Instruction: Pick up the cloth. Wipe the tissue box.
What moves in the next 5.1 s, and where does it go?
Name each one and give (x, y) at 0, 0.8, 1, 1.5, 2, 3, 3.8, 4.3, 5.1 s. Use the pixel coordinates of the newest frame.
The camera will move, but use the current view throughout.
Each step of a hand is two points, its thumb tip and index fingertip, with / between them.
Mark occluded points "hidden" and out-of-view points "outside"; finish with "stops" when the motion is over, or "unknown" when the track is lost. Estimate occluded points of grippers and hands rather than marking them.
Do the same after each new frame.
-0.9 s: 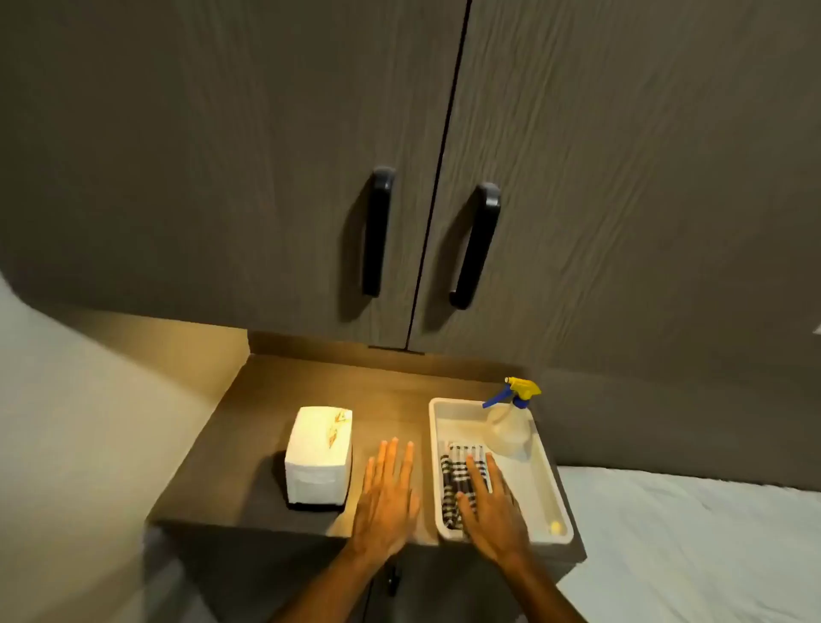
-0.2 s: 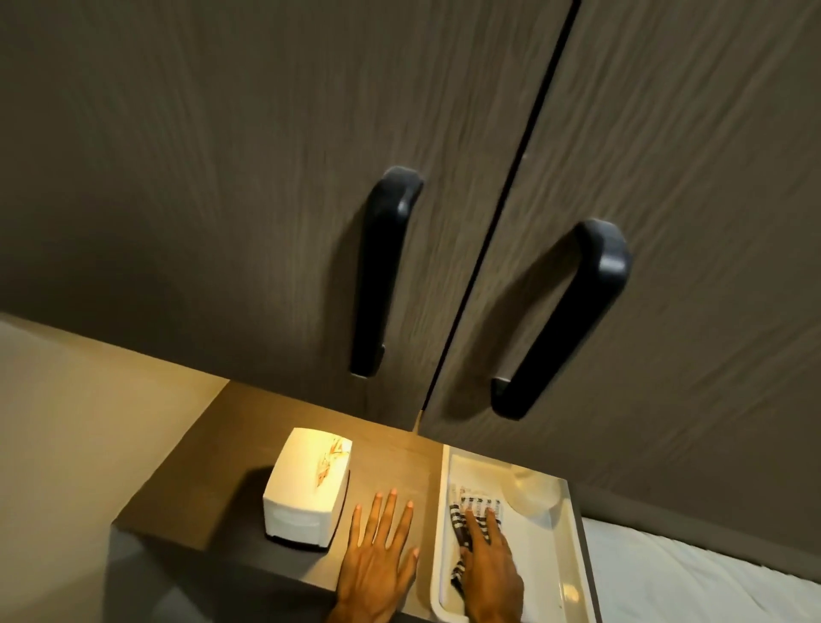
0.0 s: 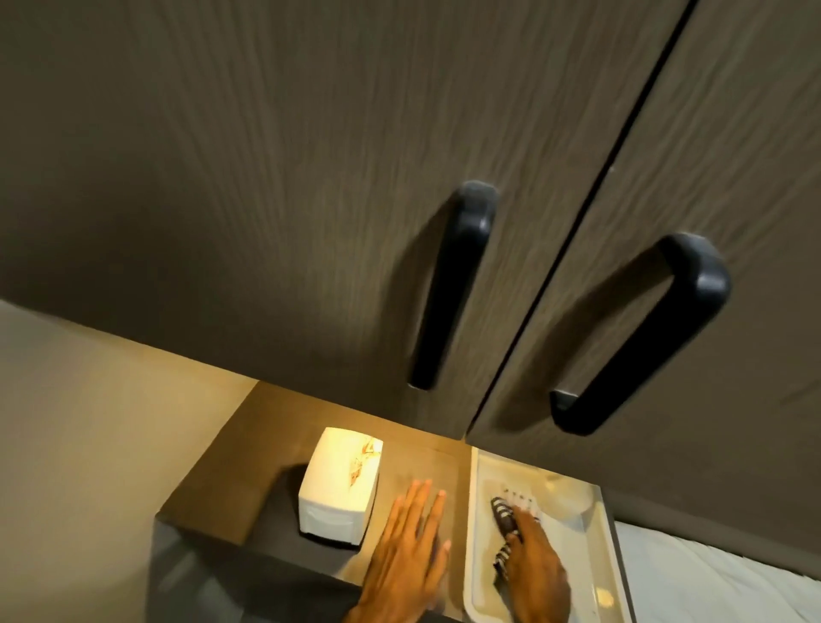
black-and-white checkered cloth: (509, 527) (361, 426) (366, 436) (363, 435) (375, 438) (380, 433) (380, 437) (383, 436) (371, 437)
left hand: (445, 542)/(437, 494) (325, 446)/(325, 417) (325, 450)/(321, 418) (326, 451)/(327, 418) (328, 450)/(329, 418) (336, 452)/(338, 420) stops
right hand: (509, 540)/(519, 505) (352, 429)/(354, 422) (347, 454)/(347, 430) (333, 460)/(359, 425) (344, 465)/(368, 430) (342, 469)/(364, 428) (345, 468)/(373, 430) (335, 468)/(374, 430) (360, 432)/(366, 421)

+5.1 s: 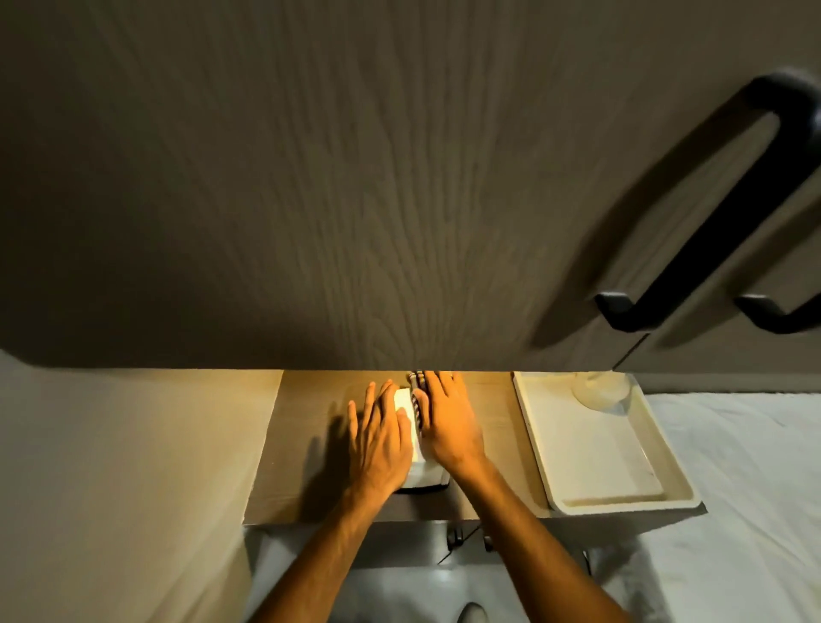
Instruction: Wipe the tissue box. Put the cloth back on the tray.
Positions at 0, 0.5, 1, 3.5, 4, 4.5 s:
black-and-white checkered cloth: (419, 390) (484, 414) (451, 393) (449, 398) (453, 400) (577, 415)
left hand: (399, 413)/(390, 385) (423, 393)/(418, 376) (459, 408)/(427, 376) (453, 399)/(418, 373) (456, 399)/(423, 372) (478, 403)/(469, 377)
right hand: (421, 390)/(420, 379) (503, 404)/(491, 404) (461, 405)/(454, 388) (460, 409)/(453, 398) (459, 413)/(456, 401) (587, 409)/(574, 391)

